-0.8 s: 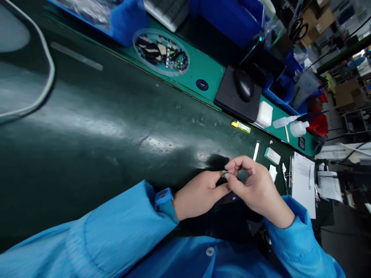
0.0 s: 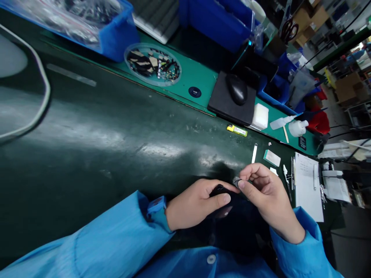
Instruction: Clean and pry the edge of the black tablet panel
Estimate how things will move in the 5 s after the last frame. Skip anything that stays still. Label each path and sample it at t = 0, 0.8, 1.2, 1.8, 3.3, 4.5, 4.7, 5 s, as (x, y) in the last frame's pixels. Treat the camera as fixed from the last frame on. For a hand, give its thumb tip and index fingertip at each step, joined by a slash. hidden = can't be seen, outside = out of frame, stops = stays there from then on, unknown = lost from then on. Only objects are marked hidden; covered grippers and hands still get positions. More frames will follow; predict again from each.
black tablet panel: (226, 224) (227, 231) (228, 238) (225, 233) (219, 231) (216, 232) stops
small grey pry pick: (237, 181) (244, 192) (246, 194) (238, 189) hidden hidden hidden hidden
left hand: (234, 197)/(240, 197) (236, 210)/(245, 203) (236, 217)/(248, 210) (235, 200)/(241, 202) (234, 194)/(227, 203) (233, 192)/(227, 203) (232, 192)/(230, 203) (233, 193)/(225, 204)
right hand: (238, 181)/(241, 179) (246, 192)/(248, 187) (248, 195)/(243, 189) (244, 185)/(242, 190) (230, 191)/(226, 193) (234, 198)/(222, 192) stops

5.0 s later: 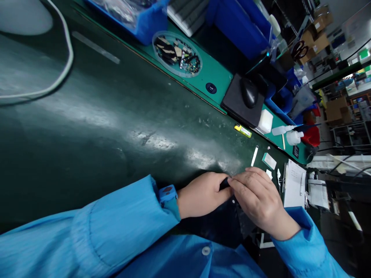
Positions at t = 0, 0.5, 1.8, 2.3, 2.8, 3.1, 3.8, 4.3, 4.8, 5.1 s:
black tablet panel: (220, 219) (221, 220) (221, 220) (221, 219) (221, 220) (222, 220) (222, 219) (226, 222) (230, 225) (231, 229)
left hand: (236, 187)/(227, 196) (236, 187)/(233, 196) (236, 188)/(227, 197) (236, 189)/(228, 197) (237, 189)/(229, 198) (236, 188)/(229, 197) (236, 189)/(230, 198) (236, 191)/(230, 200) (232, 202)/(231, 214) (238, 205)/(239, 210)
right hand: (238, 190)/(229, 184) (240, 191)/(229, 186) (239, 192)/(230, 185) (240, 192)/(230, 185) (239, 192)/(230, 185) (239, 192)/(230, 185) (238, 192)/(229, 184) (241, 196)/(230, 188) (251, 216)/(230, 202) (255, 222)/(233, 205)

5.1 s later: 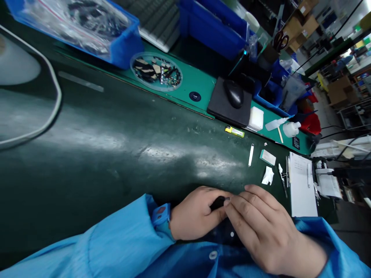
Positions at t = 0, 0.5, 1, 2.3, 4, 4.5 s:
black tablet panel: (225, 233) (223, 235) (223, 235) (222, 232) (233, 218) (229, 224)
left hand: (233, 207)/(235, 212) (235, 208)/(239, 213) (234, 206)/(231, 216) (234, 203)/(230, 213) (226, 205)/(232, 191) (239, 184)/(225, 188)
right hand: (244, 224)/(224, 209) (243, 226)/(225, 211) (242, 225)/(222, 208) (239, 216)/(223, 203) (251, 209)/(246, 203) (252, 216)/(240, 199)

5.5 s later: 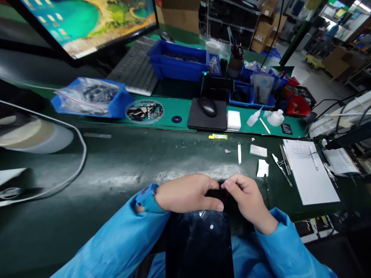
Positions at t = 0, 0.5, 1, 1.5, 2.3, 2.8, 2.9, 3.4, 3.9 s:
black tablet panel: (200, 239) (193, 227) (189, 229) (189, 232) (193, 235) (191, 219) (192, 219) (187, 217) (181, 219)
left hand: (224, 208)/(209, 205) (218, 201)/(202, 199) (216, 200)/(203, 199) (216, 203)/(206, 201) (212, 215)/(213, 204) (210, 197)/(206, 197) (209, 197)/(208, 190) (209, 195)/(204, 198) (204, 190)/(201, 193)
right hand: (225, 181)/(224, 190) (221, 188)/(217, 182) (220, 173)/(216, 181) (215, 196)/(210, 181) (211, 202)/(205, 188) (250, 167)/(244, 164) (264, 169)/(261, 163) (261, 140)/(258, 137) (252, 122)/(257, 119)

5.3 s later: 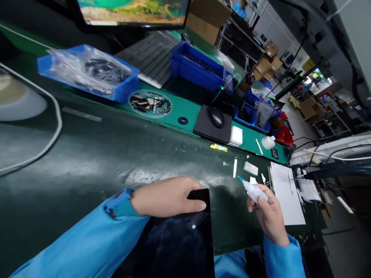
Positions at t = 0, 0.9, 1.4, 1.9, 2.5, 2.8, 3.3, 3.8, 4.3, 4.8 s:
black tablet panel: (173, 243) (178, 240) (178, 239) (180, 237) (178, 227) (179, 231) (179, 245) (175, 249) (178, 253) (176, 253)
small squeeze bottle with blue tip: (255, 192) (281, 199) (281, 198) (283, 185) (252, 138) stops
crumpled white wipe: (253, 181) (253, 181) (253, 181) (253, 181) (253, 181) (253, 181) (246, 185) (209, 194) (214, 201) (214, 197)
right hand: (260, 195)/(253, 189) (281, 197)/(280, 197) (281, 196)/(279, 195) (288, 185)/(283, 186) (249, 134)/(250, 137) (257, 166)/(257, 164) (247, 180)/(247, 182) (216, 203)/(207, 202) (217, 213)/(206, 206) (217, 206)/(208, 199)

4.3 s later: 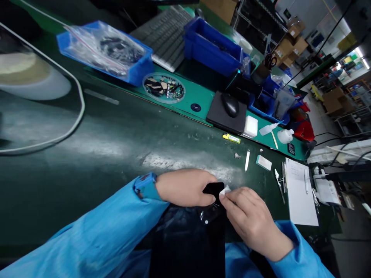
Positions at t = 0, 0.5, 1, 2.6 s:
black tablet panel: (189, 238) (187, 238) (192, 235) (197, 250)
crumpled white wipe: (225, 192) (225, 188) (224, 190) (232, 187)
left hand: (214, 200)/(208, 199) (212, 198)/(206, 197) (213, 202)/(205, 200) (209, 212)/(206, 209)

